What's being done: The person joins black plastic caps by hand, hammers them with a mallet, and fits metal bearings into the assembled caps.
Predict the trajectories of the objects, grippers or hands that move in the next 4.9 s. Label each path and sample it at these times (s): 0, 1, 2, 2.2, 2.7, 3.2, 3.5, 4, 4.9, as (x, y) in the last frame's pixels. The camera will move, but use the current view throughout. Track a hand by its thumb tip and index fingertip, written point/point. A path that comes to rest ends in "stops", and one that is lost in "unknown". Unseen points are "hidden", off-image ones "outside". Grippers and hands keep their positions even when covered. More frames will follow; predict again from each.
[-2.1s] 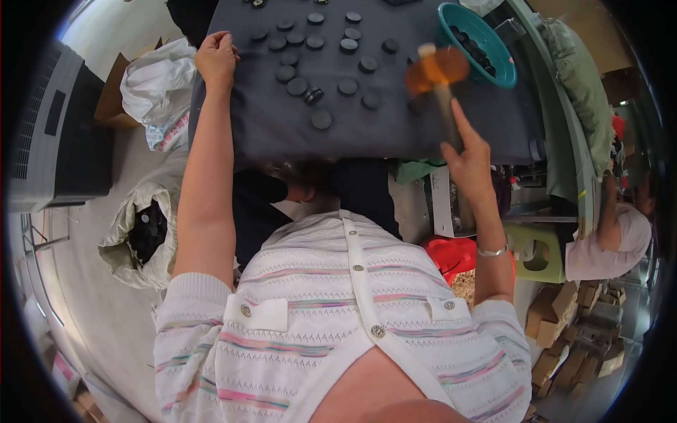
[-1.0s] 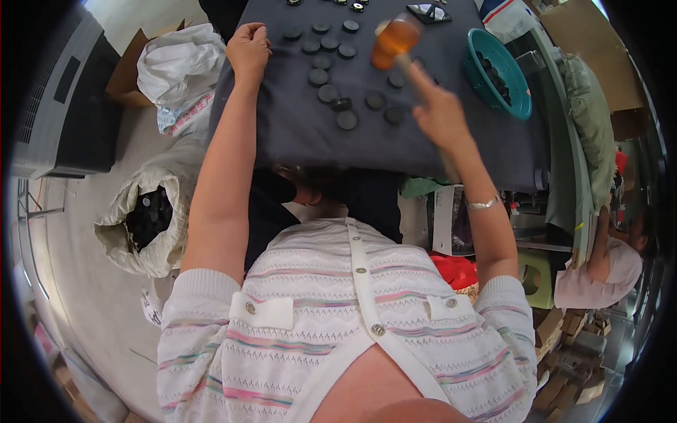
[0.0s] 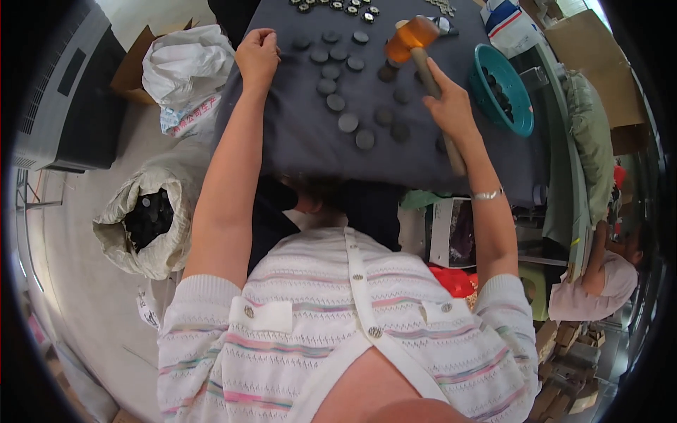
mallet with orange head and wooden handle: (420, 60) (459, 79) (474, 109) (509, 126) (490, 135) (489, 159) (494, 183) (460, 179) (458, 185)
left hand: (276, 33)/(278, 34) (274, 32)/(277, 32) (273, 31)/(275, 32) (271, 30)/(273, 30) (272, 30)/(273, 30) (271, 30)/(273, 30) (270, 30)/(271, 29) (259, 33)/(261, 30) (258, 33)/(260, 32)
right hand: (431, 99)/(434, 58) (453, 112)/(465, 77) (474, 148)/(483, 110) (491, 174)/(509, 133) (477, 176)/(497, 139) (477, 197)/(499, 164) (479, 225)/(501, 191) (458, 228)/(472, 190) (452, 234)/(465, 196)

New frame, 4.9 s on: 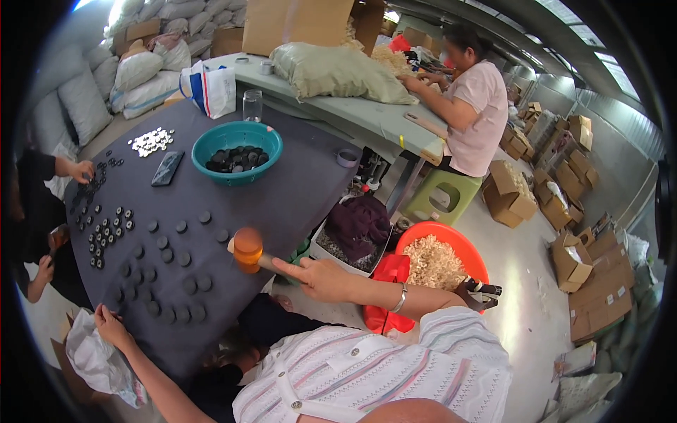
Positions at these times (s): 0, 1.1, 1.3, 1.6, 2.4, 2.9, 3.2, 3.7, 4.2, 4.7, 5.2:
mallet with orange head and wooden handle: (266, 260) (262, 255) (268, 217) (267, 218) (141, 264) (108, 283) (132, 254) (275, 214) (269, 198) stops
right hand: (306, 283)/(275, 260) (305, 273)/(272, 251) (299, 251)/(278, 217) (290, 246)/(272, 217) (173, 271)/(140, 257) (149, 286)/(120, 274) (173, 271)/(142, 247) (291, 241)/(284, 215) (273, 227)/(271, 196) (216, 276)/(202, 239) (200, 225)/(201, 203)

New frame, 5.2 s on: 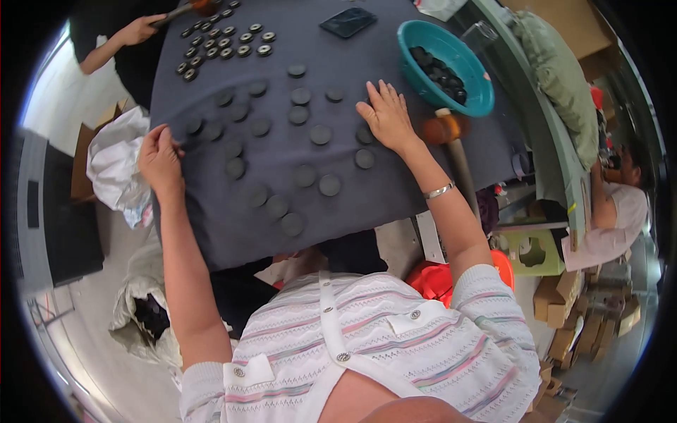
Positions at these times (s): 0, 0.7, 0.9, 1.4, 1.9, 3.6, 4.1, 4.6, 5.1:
handful of black plastic caps: hidden hidden hidden hidden hidden (256, 186) (245, 166) (261, 179) (259, 187)
handful of black plastic caps: hidden hidden hidden hidden hidden hidden hidden (343, 122) (361, 156)
left hand: (167, 127)/(170, 125) (160, 132)/(163, 129) (161, 131)/(164, 127) (154, 137)/(155, 133) (158, 131)/(160, 127) (182, 103)/(184, 95) (253, 174)/(246, 160) (266, 189)/(263, 176) (266, 204)/(267, 188)
right hand: (360, 106)/(374, 84) (256, 109)/(262, 80) (224, 109)/(229, 78) (186, 166)/(178, 135) (328, 87)/(331, 88) (332, 85)/(335, 89) (316, 113)/(317, 96) (325, 104)/(338, 90) (358, 163)/(365, 147)

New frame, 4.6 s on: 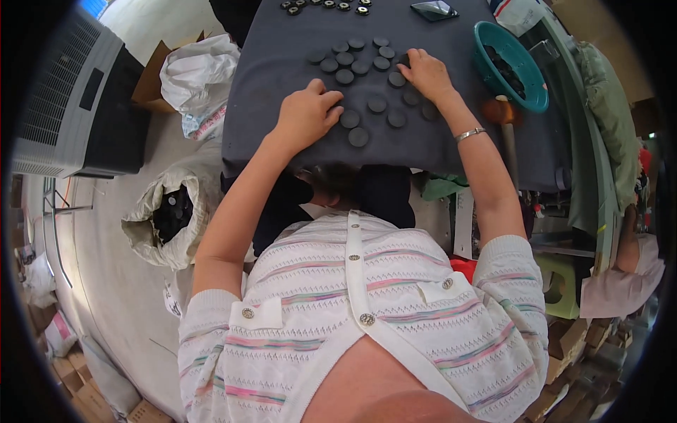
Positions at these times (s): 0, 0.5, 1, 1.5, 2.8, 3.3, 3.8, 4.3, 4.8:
handful of black plastic caps: (331, 106) (328, 111) (338, 113) (340, 122) (352, 117) (339, 108) (186, 185) hidden hidden
handful of black plastic caps: (413, 85) (423, 110) (404, 95) (413, 102) (398, 112) (394, 109) (313, 141) (233, 182) (244, 212)
left hand: (337, 107)/(337, 96) (333, 119)/(338, 106) (351, 120)/(357, 107) (345, 132)/(362, 119) (361, 136)/(359, 114) (347, 107)/(350, 97) (172, 183)/(176, 182) (207, 200)/(193, 181) (226, 232)/(213, 229)
right hand: (401, 65)/(413, 57) (420, 116)/(428, 103) (403, 99)/(404, 83) (407, 105)/(409, 93) (390, 116)/(391, 103) (380, 116)/(382, 104) (297, 142)/(290, 135) (226, 202)/(222, 194) (234, 235)/(228, 220)

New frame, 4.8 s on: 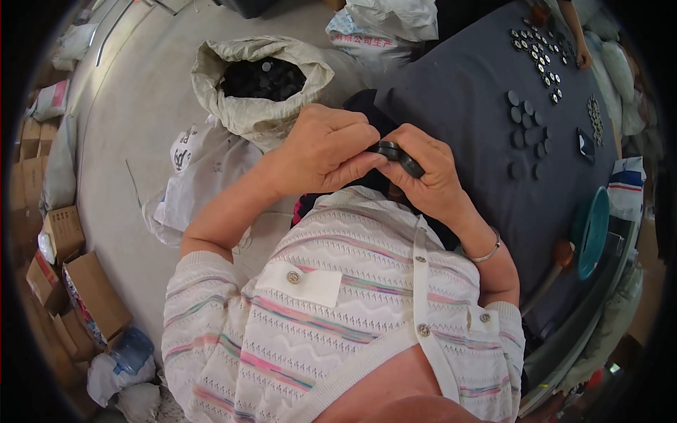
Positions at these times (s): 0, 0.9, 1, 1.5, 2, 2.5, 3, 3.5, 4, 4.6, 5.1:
handful of black plastic caps: (398, 157) (293, 79) (285, 82) hidden hidden hidden hidden hidden hidden hidden hidden
handful of black plastic caps: hidden hidden hidden (529, 117) (529, 119) (509, 108) (527, 139) (518, 122) (515, 125) (513, 120) (517, 126)
handful of black plastic caps: hidden hidden hidden (547, 155) (537, 161) (541, 147) (538, 149) (531, 133) stops
left hand: (380, 161)/(369, 145) (264, 81)/(259, 75) (261, 83)/(252, 75) (478, 113)/(493, 102) (512, 132)/(519, 119) (507, 101)/(510, 95) (513, 143)/(518, 121) (503, 123)/(508, 120) (497, 116)/(512, 122) (501, 112)/(518, 116) (506, 129)/(522, 119)
right hand: (374, 167)/(383, 150) (294, 52)/(298, 66) (305, 55)/(315, 67) (514, 158)/(526, 161) (528, 164)/(536, 167) (531, 150)/(537, 144) (520, 145)/(527, 138) (517, 141)/(520, 135) (511, 135)/(517, 133) (511, 133)/(518, 128) (515, 131)/(519, 127)

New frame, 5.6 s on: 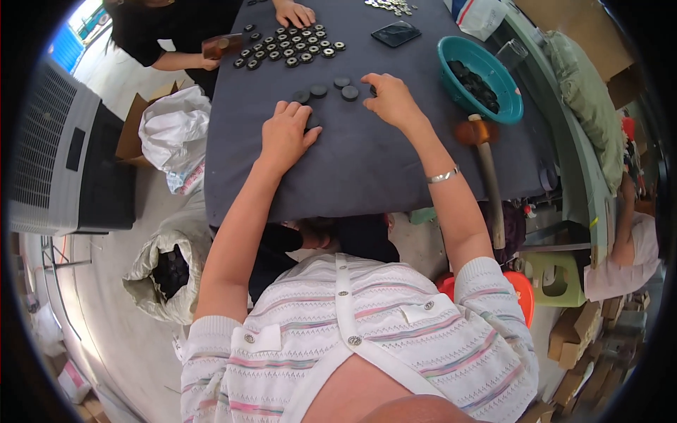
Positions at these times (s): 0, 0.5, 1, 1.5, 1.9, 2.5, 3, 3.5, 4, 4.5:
handful of black plastic caps: (308, 118) (285, 110) (270, 164) (255, 182) (247, 199) (170, 251) hidden hidden hidden hidden
handful of black plastic caps: (374, 90) (361, 96) (294, 149) (276, 162) (268, 174) (267, 189) (252, 235) (180, 257) hidden hidden
black plastic cap: hidden hidden hidden hidden hidden hidden (239, 238) (181, 290) (201, 284) (243, 306)
left hand: (317, 129)/(310, 112) (300, 111)/(290, 102) (249, 148)/(264, 143) (229, 169)/(246, 157) (234, 189)/(237, 169) (154, 254)/(159, 244) (227, 250)/(208, 220) (190, 291)/(182, 289) (208, 290)/(193, 284) (253, 318)/(232, 308)
right hand: (369, 98)/(368, 82) (354, 102)/(356, 90) (280, 160)/(271, 140) (266, 173)/(256, 152) (262, 181)/(249, 159) (263, 199)/(245, 176) (250, 244)/(234, 228) (168, 259)/(169, 256) (208, 287)/(196, 280) (244, 317)/(233, 302)

